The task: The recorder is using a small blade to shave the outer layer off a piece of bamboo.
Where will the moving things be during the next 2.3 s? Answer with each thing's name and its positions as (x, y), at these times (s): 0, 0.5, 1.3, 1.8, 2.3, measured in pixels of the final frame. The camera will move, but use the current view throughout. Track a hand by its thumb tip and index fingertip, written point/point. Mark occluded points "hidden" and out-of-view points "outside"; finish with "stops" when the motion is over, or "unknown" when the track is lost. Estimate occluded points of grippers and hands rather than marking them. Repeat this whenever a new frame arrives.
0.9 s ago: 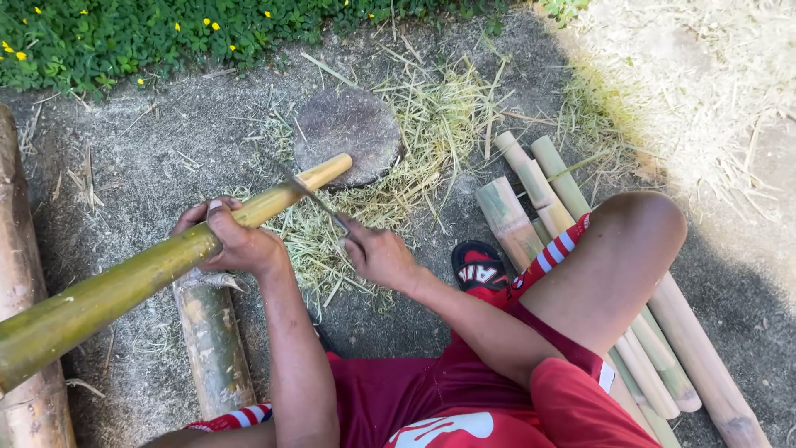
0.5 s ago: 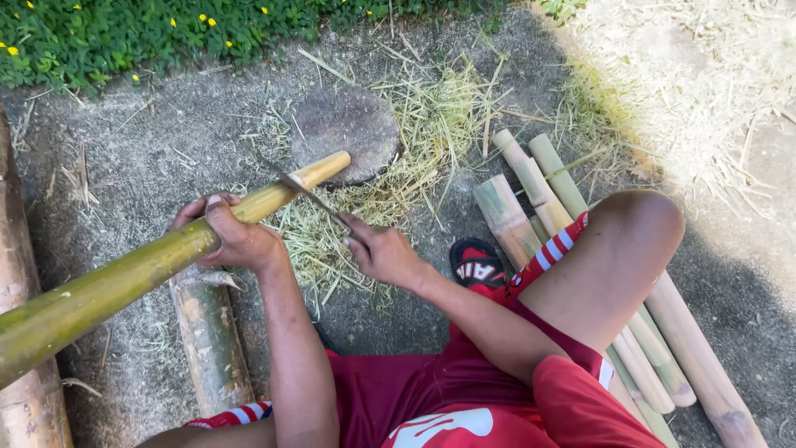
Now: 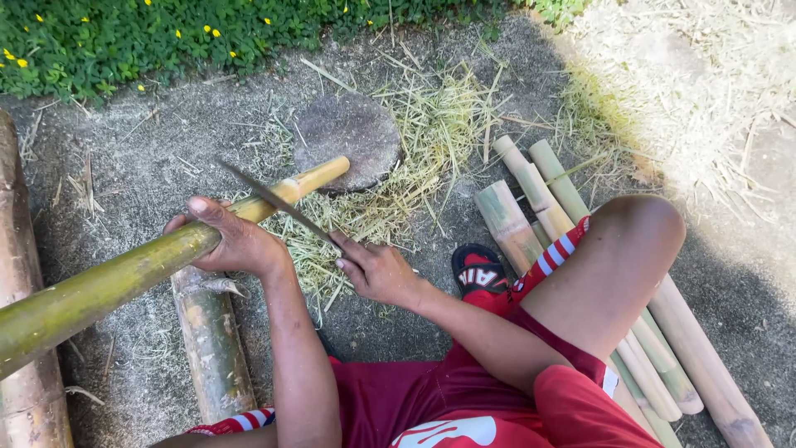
long green bamboo pole: (172, 251) (166, 247) (161, 250) (141, 238) hidden
small knife: (286, 208) (279, 206) (328, 198) (364, 184) (371, 185)
left hand: (198, 205)/(184, 214) (192, 225)/(170, 220) (201, 222)/(176, 216) (200, 207)/(179, 203) unknown
right hand: (342, 254)/(336, 224) (343, 248)/(337, 221) (351, 237)/(343, 211) (379, 224)/(376, 203) (387, 228)/(391, 231)

